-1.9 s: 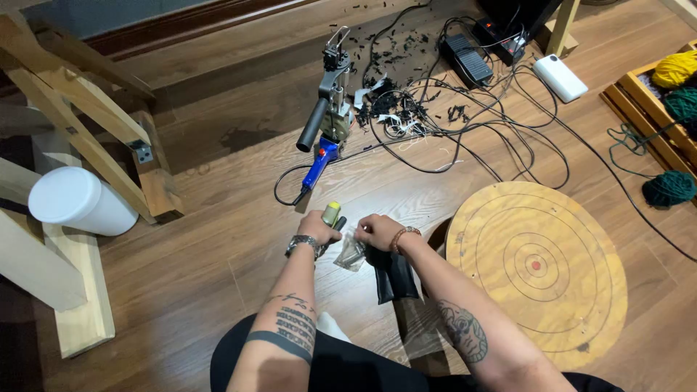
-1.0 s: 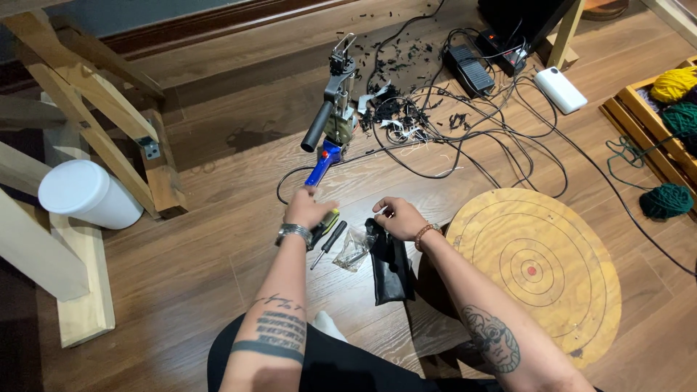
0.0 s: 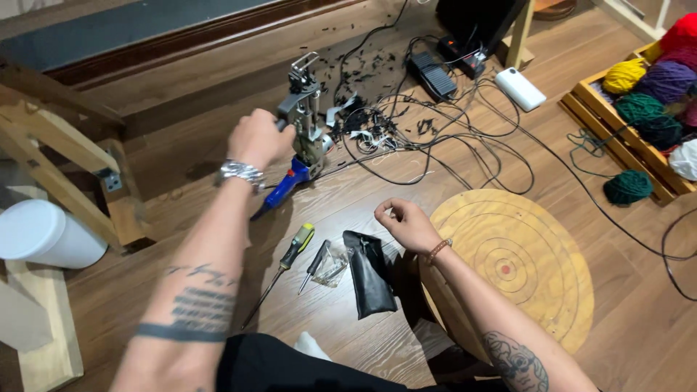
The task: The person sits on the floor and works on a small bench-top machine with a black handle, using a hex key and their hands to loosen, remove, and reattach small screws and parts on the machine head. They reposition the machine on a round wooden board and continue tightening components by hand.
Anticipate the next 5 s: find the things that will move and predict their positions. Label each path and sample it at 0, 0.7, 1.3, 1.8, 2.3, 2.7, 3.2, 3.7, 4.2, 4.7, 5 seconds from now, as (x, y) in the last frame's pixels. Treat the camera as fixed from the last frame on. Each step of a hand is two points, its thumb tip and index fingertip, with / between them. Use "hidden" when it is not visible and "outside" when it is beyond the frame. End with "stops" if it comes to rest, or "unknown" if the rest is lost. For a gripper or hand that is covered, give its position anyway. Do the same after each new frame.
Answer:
tufting gun with black and blue handles: (307, 133) (271, 93) (287, 98) (280, 100) (280, 95) (298, 106) (324, 112) (311, 109) (317, 112) (328, 120) (343, 127)
U-shaped metal wire foot: (305, 61) (215, 56) (229, 75) (222, 84) (203, 83) (232, 96) (264, 100) (247, 95) (258, 95) (281, 104) (308, 107)
black power cable: (452, 142) (443, 155) (437, 156) (397, 153) (400, 147) (458, 146) (495, 197) (482, 170) (480, 155) (497, 179) (501, 159)
left hand: (296, 136)/(278, 137) (242, 131)/(234, 156) (261, 123)/(260, 133) (256, 128)/(256, 135) (256, 127)/(258, 139) (271, 134)/(267, 148) (299, 138)/(291, 149) (285, 136)/(280, 148) (290, 139)/(287, 147) (304, 142)/(295, 156) (314, 151)/(303, 160)
right hand: (379, 214)/(375, 212) (441, 162)/(443, 160) (441, 156)/(450, 160) (395, 146)/(411, 148) (398, 137)/(399, 135) (462, 143)/(457, 139) (501, 210)/(498, 208) (480, 168)/(480, 170) (482, 153)/(482, 165) (512, 138)/(513, 142) (513, 156)/(501, 160)

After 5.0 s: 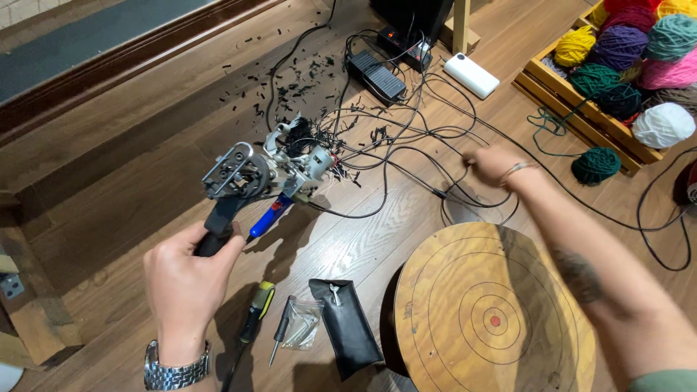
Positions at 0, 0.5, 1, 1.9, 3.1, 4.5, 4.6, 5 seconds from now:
tufting gun with black and blue handles: (278, 174) (274, 184) (286, 204) (321, 219) (541, 329) outside outside outside
U-shaped metal wire foot: (227, 163) (249, 168) (287, 181) (337, 186) outside outside outside outside
black power cable: (466, 169) (401, 191) (360, 213) (578, 286) stops
left hand: (234, 237)/(222, 251) (240, 236)/(230, 240) (254, 246)/(241, 253) (262, 270)/(249, 258) (562, 364)/(530, 354) outside/(569, 347) outside/(609, 343) outside
right hand: (478, 165)/(466, 169) (400, 190)/(410, 192) (363, 219)/(368, 214) (425, 221)/(425, 211) (522, 346)/(535, 327) outside outside outside

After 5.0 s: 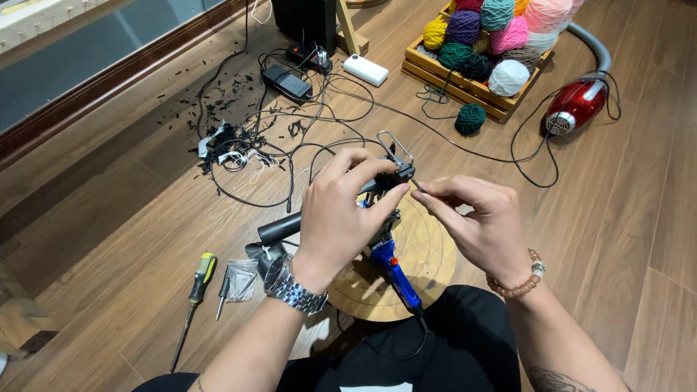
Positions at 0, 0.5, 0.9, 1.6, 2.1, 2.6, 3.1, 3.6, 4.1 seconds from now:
left hand: (400, 191)/(393, 170) (399, 185)/(393, 171) (398, 185)/(394, 173) (401, 186)/(396, 175) (399, 186)/(394, 176) (401, 189)/(396, 169) (398, 191)/(386, 155) (399, 194)/(388, 154) (392, 190)/(381, 155)
right hand: (420, 192)/(417, 187) (422, 184)/(421, 189) (422, 189)/(426, 196) (419, 181)/(426, 213) (414, 189)/(434, 216) (419, 179)/(448, 208) (411, 194)/(440, 206) (423, 193)/(448, 182) (425, 194)/(394, 168)

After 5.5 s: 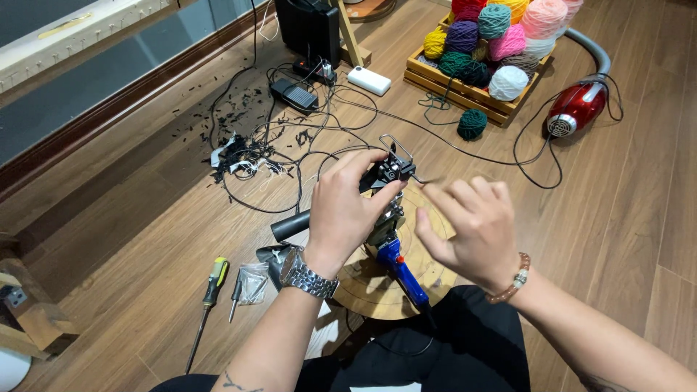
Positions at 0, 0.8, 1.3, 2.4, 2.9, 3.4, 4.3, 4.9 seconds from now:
hex key: (428, 181) (418, 186) (416, 181) (435, 180) (430, 177) (425, 173) (420, 187) (443, 165)
left hand: (397, 185)/(387, 155) (397, 186)/(386, 154) (395, 183)/(393, 132) (401, 190)/(391, 152) (402, 183)/(406, 162) stops
right hand: (419, 211)/(421, 191) (403, 186)/(421, 167) (400, 179)/(415, 163) (420, 183)/(443, 166) (403, 209)/(404, 171) (428, 199)/(430, 156) (430, 199)/(406, 214) (429, 176)/(427, 163)

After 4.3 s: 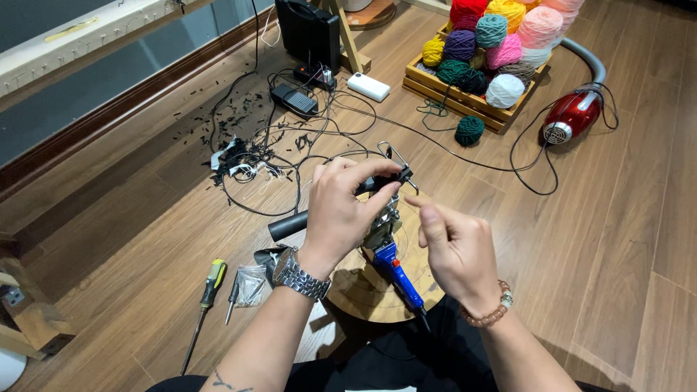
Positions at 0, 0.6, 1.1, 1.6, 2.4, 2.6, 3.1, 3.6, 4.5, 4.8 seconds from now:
hex key: (416, 191) (439, 170) (420, 185) (402, 200) (437, 190) (430, 193) (440, 196) (464, 196) hidden hidden
small square clamp plate: (405, 175) (405, 175) (403, 174) (403, 175) (404, 174) (405, 173) (406, 176) (430, 183) (412, 216) (413, 214)
left hand: (396, 184)/(401, 168) (395, 187)/(399, 169) (399, 189)/(398, 165) (399, 184)/(392, 167) (396, 187)/(400, 165) (396, 187)/(400, 165) (394, 185)/(399, 167) (402, 178)/(409, 168) (327, 216)/(341, 194) (378, 197)/(384, 183)
right hand: (426, 203)/(403, 217) (426, 180)/(423, 168) (406, 182)/(406, 177) (420, 183)/(412, 179) (428, 187)/(424, 187) (407, 176)/(407, 187) (407, 182)/(415, 177) (431, 186)/(438, 181) (411, 218)/(414, 214) (413, 217)/(414, 211)

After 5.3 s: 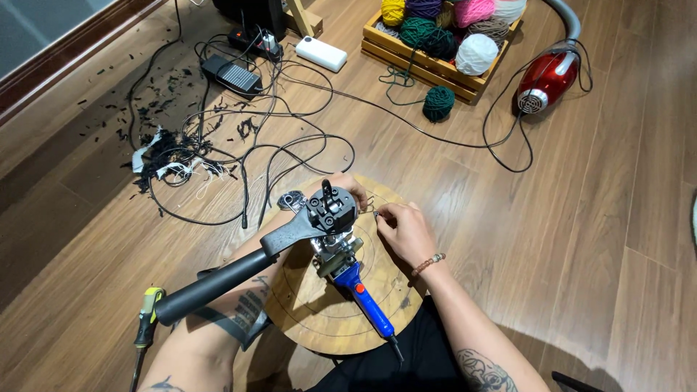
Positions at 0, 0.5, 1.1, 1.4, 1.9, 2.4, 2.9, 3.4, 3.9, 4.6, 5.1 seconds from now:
tufting gun with black and blue handles: (335, 250) (335, 250) (335, 250) (335, 250) (320, 283) (321, 283) (315, 292) (296, 296) (300, 293) (308, 270) (319, 271)
hex key: hidden (393, 216) (391, 222) (390, 226) (386, 238) (382, 224) (373, 248) (346, 207) hidden hidden hidden
left hand: (358, 214)/(363, 204) (359, 220)/(358, 213) (316, 187)/(318, 177) (243, 180)/(256, 172) (330, 270)/(316, 210) (299, 270)/(301, 225) (302, 282)/(299, 233) (269, 289)/(275, 233) (317, 275)/(285, 214) (320, 276)/(298, 205) (331, 290)/(311, 218)
right hand: (377, 222)/(377, 216) (386, 220)/(383, 213) (367, 222)/(368, 209) (371, 218)/(363, 204) (345, 239)/(341, 217) (382, 229)/(356, 210) (330, 257)/(338, 218) (359, 228)/(337, 178) (358, 219)/(338, 202) (295, 348)/(303, 338) (249, 352)/(283, 299)

